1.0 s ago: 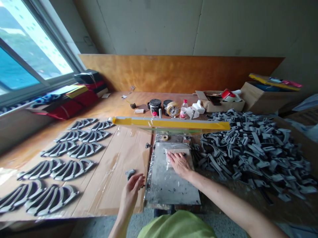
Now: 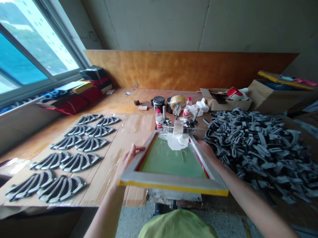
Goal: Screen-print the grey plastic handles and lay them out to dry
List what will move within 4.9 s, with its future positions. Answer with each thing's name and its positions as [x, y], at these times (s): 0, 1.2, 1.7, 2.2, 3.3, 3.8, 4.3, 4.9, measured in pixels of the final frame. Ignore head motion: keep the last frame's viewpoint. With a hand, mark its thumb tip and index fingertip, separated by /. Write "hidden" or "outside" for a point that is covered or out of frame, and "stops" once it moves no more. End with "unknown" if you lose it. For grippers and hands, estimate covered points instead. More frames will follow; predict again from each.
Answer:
screen-printing frame with green mesh: [174, 161] [171, 171] [171, 171] [174, 152] [162, 124] [170, 123] [172, 167] [172, 170]
small squeegee: [178, 128] [180, 155] [180, 156] [177, 127] [177, 127] [177, 127] [177, 127] [177, 149]
grey plastic handle: hidden hidden hidden hidden [214, 154] [176, 155] hidden hidden
left hand: [137, 145]/[144, 150] [149, 167]/[148, 164] [149, 167]/[148, 164] [132, 139]/[143, 140] unknown
right hand: [194, 143]/[193, 143] [186, 157]/[182, 159] [182, 157]/[178, 158] [195, 131]/[194, 129] [213, 157]/[212, 152] [177, 158]/[174, 156] [198, 142]/[194, 141] [181, 150]/[178, 152]

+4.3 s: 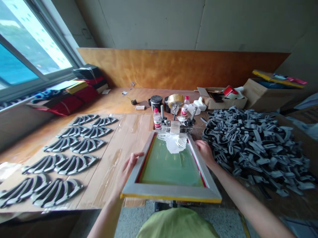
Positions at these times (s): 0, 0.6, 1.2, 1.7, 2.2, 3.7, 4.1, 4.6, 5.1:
screen-printing frame with green mesh: [171, 166] [171, 169] [171, 169] [171, 165] [169, 122] [171, 157] [170, 169] stops
small squeegee: [175, 128] [175, 148] [178, 155] [176, 126] [176, 126] [176, 126] [174, 135] [181, 151] [175, 142]
grey plastic handle: hidden hidden hidden hidden [176, 149] hidden [122, 178] stops
left hand: [137, 155]/[143, 155] [147, 169]/[145, 163] [147, 169]/[144, 163] [136, 153]/[143, 154] [150, 144]/[155, 146] [134, 145]/[141, 148] [147, 167]/[142, 161] stops
right hand: [197, 141]/[192, 139] [180, 149]/[177, 151] [181, 155]/[177, 156] [187, 126]/[187, 119] [178, 157]/[177, 155] [189, 147]/[186, 149] [176, 138]/[175, 135] [185, 152]/[181, 156] [178, 146]/[173, 140]

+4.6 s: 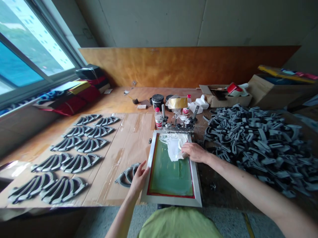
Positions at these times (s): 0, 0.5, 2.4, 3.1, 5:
screen-printing frame with green mesh: [172, 169] [172, 169] [168, 123] [174, 153] [175, 132]
small squeegee: [183, 151] [177, 142] hidden [178, 123] [178, 123]
grey plastic handle: hidden hidden [196, 147] hidden [181, 153]
left hand: [148, 167]/[146, 162] [149, 166]/[145, 161] [128, 164]/[126, 171] [136, 143]/[143, 147] [137, 128]/[143, 131]
right hand: [187, 152]/[183, 155] [180, 146]/[174, 139] [197, 150]/[197, 149] [191, 150]/[186, 149] [191, 141]/[192, 142]

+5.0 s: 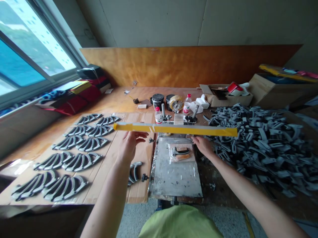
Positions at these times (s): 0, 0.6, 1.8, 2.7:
screen-printing frame with green mesh: [175, 131] [184, 120] stops
grey plastic handle: [181, 152] [162, 178] [110, 195] [110, 188]
left hand: [137, 126]/[143, 129] [155, 171]/[160, 174] [112, 188]/[113, 199] [117, 184]/[110, 193]
right hand: [191, 140]/[192, 140] [174, 174]/[173, 174] [185, 154]/[181, 153] [180, 154]/[177, 151]

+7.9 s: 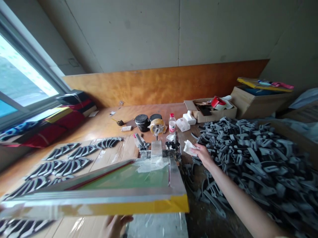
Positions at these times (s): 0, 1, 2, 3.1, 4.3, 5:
grey plastic handle: hidden [157, 195] [153, 197] [163, 190] [199, 160] hidden
white wiping cloth: [190, 148] [172, 192] [153, 184] hidden hidden hidden
left hand: [131, 197]/[131, 192] [158, 214]/[160, 214] [155, 208]/[159, 199] [140, 213]/[145, 207] [142, 219]/[144, 213] [112, 209]/[117, 202]
right hand: [190, 149]/[189, 146] [167, 194]/[170, 192] [156, 182]/[156, 183] [179, 154]/[178, 152] [206, 165]/[200, 160] [191, 174]/[187, 173]

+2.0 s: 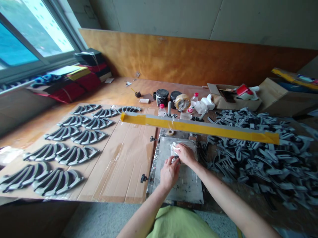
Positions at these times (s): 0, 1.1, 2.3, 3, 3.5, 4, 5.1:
screen-printing frame with green mesh: [191, 130] [191, 130] [191, 130] [191, 130] [189, 127] [180, 169] [174, 171]
small squeegee: [186, 121] [186, 121] [186, 121] [186, 121] [186, 121] [186, 121] [181, 149]
grey plastic handle: [176, 157] [186, 154] [216, 139] hidden hidden hidden hidden
grey plastic handle: hidden hidden hidden [208, 146] [181, 154] hidden hidden
left hand: [177, 165]/[180, 160] [168, 165]/[169, 163] [169, 169]/[167, 167] [150, 156]/[149, 154] [130, 118]/[136, 129] [142, 148]/[149, 149] [150, 166]/[150, 161]
right hand: [177, 148]/[176, 148] [201, 130]/[200, 128] [221, 145]/[216, 140] [210, 147]/[207, 146] [181, 158]/[178, 150] [202, 140]/[199, 134] [185, 152]/[181, 152]

